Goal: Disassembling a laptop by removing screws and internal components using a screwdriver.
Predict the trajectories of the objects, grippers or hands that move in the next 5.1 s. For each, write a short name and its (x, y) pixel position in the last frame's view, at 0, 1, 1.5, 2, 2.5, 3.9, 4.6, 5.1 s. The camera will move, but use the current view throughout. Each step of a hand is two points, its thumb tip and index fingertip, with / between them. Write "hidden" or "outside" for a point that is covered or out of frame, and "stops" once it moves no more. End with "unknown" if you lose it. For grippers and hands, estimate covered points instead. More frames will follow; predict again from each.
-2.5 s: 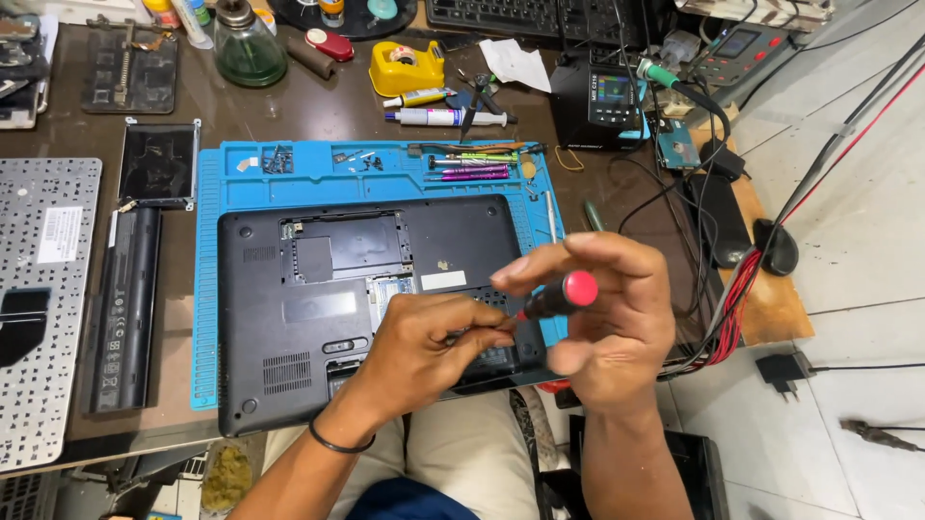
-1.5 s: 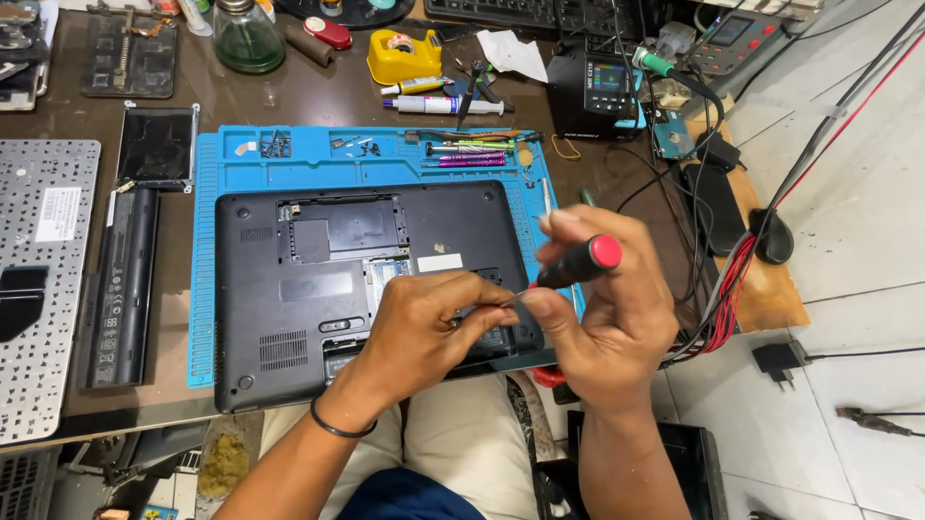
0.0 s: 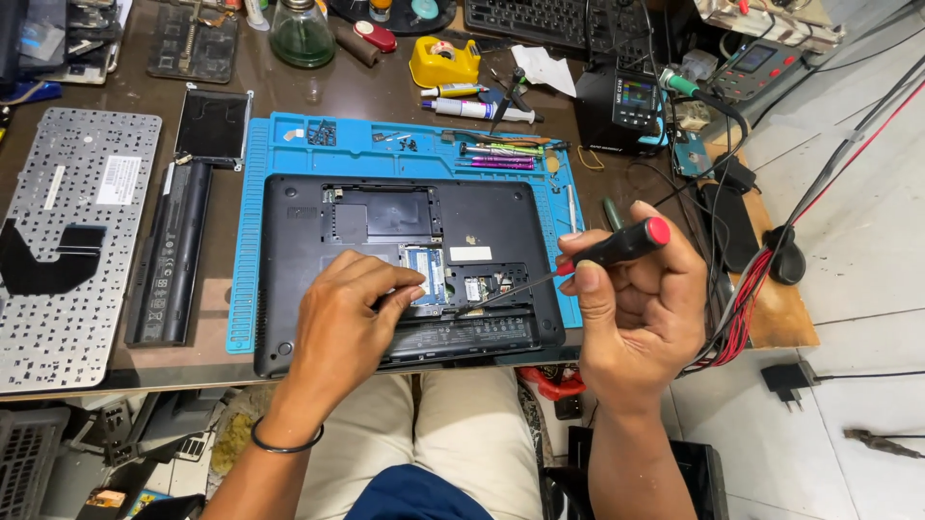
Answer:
black and red screwdriver: (567, 264) (498, 303) (515, 304) (555, 256) (548, 273) (520, 262) (525, 252) (520, 243)
left hand: (421, 292)/(421, 285) (446, 312)/(473, 310) (447, 311)/(476, 309) (426, 247)/(431, 236) (414, 159)/(422, 158) (497, 301)/(486, 299) (506, 304)/(472, 296) (485, 331)/(468, 271)
right hand: (592, 265)/(642, 220) (500, 317)/(533, 264) (518, 316)/(556, 263) (536, 255)/(596, 210) (571, 281)/(598, 227) (501, 279)/(539, 213) (493, 262)/(504, 215) (503, 254)/(521, 204)

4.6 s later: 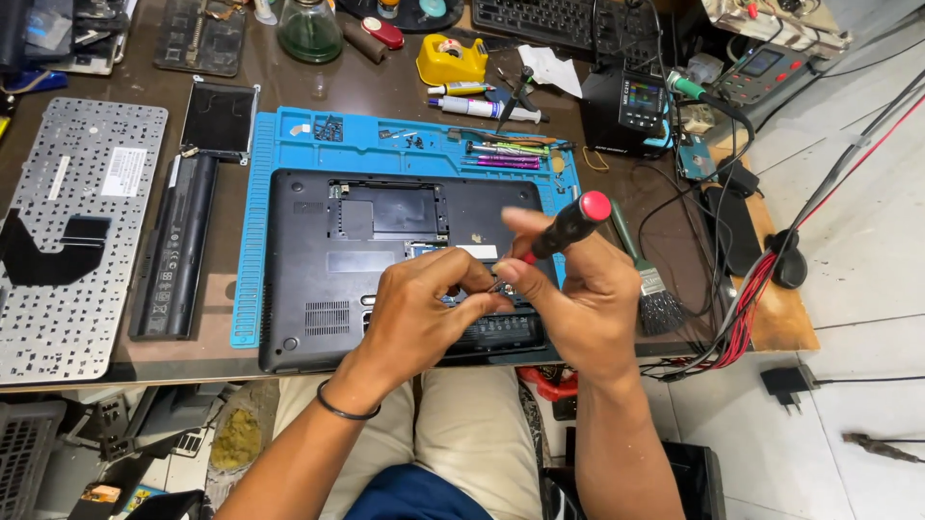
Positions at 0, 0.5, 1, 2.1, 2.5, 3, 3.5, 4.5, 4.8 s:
black and red screwdriver: (535, 253) (530, 244) (591, 244) (650, 268) (689, 306) (721, 313) (741, 325) (770, 328) (696, 287)
left hand: (513, 304)/(480, 296) (491, 331)/(475, 271) (458, 336)/(449, 301) (421, 311)/(446, 320) (474, 314)/(457, 332) (467, 275)/(470, 283) (429, 132)/(427, 126) (348, 199)/(347, 193) (291, 308)/(297, 283)
right hand: (502, 262)/(515, 215) (512, 254)/(533, 204) (573, 254)/(616, 183) (633, 274)/(678, 230) (670, 309)/(726, 266) (702, 315)/(761, 275) (717, 326)/(785, 290) (744, 328)/(818, 292) (682, 297)/(717, 241)

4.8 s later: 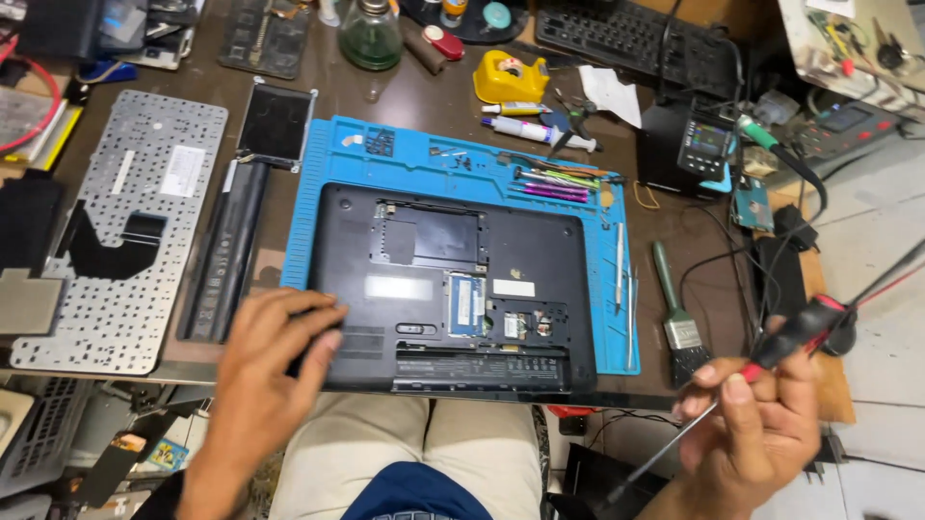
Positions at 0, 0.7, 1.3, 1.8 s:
black and red screwdriver: (749, 374) (626, 286) (601, 261) (600, 256)
left hand: (336, 337)/(344, 311) (401, 338)/(414, 312) (411, 318)/(422, 302) (403, 316)/(414, 300)
right hand: (733, 382)/(778, 328) (618, 303)/(642, 260) (598, 272)/(599, 243) (637, 276)/(634, 254)

